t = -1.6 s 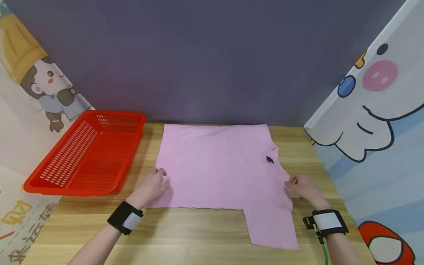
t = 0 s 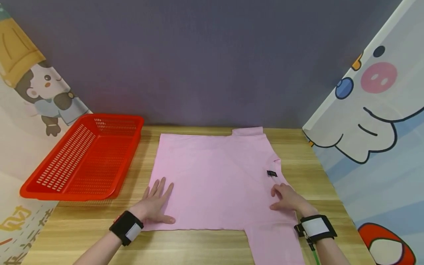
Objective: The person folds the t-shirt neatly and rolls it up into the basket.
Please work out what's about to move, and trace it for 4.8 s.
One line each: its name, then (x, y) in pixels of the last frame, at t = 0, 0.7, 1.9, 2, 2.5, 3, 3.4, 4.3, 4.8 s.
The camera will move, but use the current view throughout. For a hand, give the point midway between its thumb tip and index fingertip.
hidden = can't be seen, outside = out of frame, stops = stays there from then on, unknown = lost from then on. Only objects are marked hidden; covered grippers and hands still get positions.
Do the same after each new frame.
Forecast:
left hand: (174, 205) (151, 231) (149, 229) (148, 230) (147, 226) (144, 210) (147, 195) (151, 185) (150, 180)
right hand: (275, 206) (294, 231) (292, 228) (293, 228) (296, 228) (298, 215) (297, 200) (294, 194) (296, 195)

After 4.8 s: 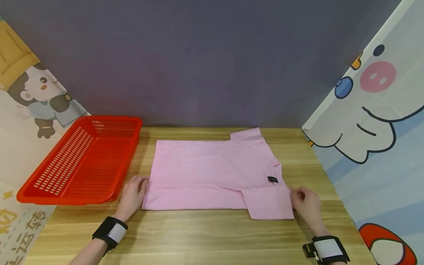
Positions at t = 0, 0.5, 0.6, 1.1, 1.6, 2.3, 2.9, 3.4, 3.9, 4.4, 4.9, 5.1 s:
pink t-shirt: (218, 176) (218, 176) (218, 175) (218, 175) (218, 175) (219, 175) (219, 181) (221, 185) stops
left hand: (150, 182) (173, 189) (174, 188) (175, 188) (175, 188) (177, 178) (176, 187) (177, 191) (169, 168) (165, 160) (163, 153) (162, 151)
right hand: (296, 196) (288, 218) (285, 214) (275, 170) (270, 168) (266, 186) (268, 194) (270, 198) (273, 177) (264, 162) (265, 157) (266, 154)

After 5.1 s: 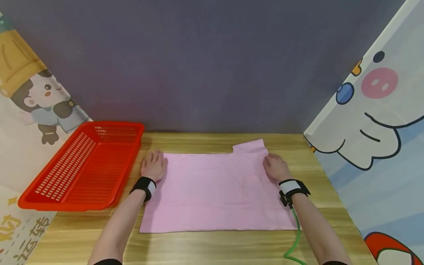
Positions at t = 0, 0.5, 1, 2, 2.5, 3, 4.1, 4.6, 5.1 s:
left hand: (164, 156) (162, 155) (163, 155) (158, 176) (156, 186) (178, 174) stops
right hand: (268, 159) (270, 154) (271, 153) (277, 168) (282, 183) (275, 165) (279, 186) (283, 180) (280, 173)

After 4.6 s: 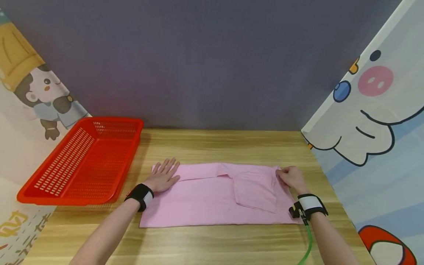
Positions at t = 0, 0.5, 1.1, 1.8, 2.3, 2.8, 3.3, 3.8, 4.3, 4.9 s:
left hand: (180, 171) (179, 171) (179, 171) (182, 179) (170, 176) (158, 166) (156, 164) (158, 168) (183, 176) (183, 183)
right hand: (281, 176) (278, 169) (280, 162) (263, 175) (257, 182) (256, 185) (257, 185) (256, 186) (254, 183) (250, 179)

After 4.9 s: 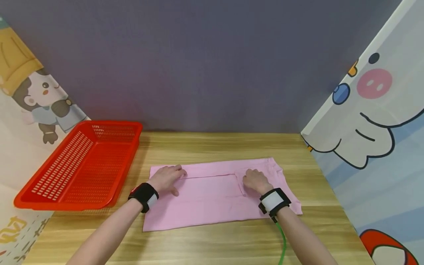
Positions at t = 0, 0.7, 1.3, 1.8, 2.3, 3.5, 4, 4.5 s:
left hand: (183, 187) (188, 183) (191, 188) (193, 192) (198, 192) (206, 202) (208, 203) (211, 204)
right hand: (249, 182) (245, 175) (242, 166) (241, 166) (245, 173) (232, 159) (227, 157) (224, 156)

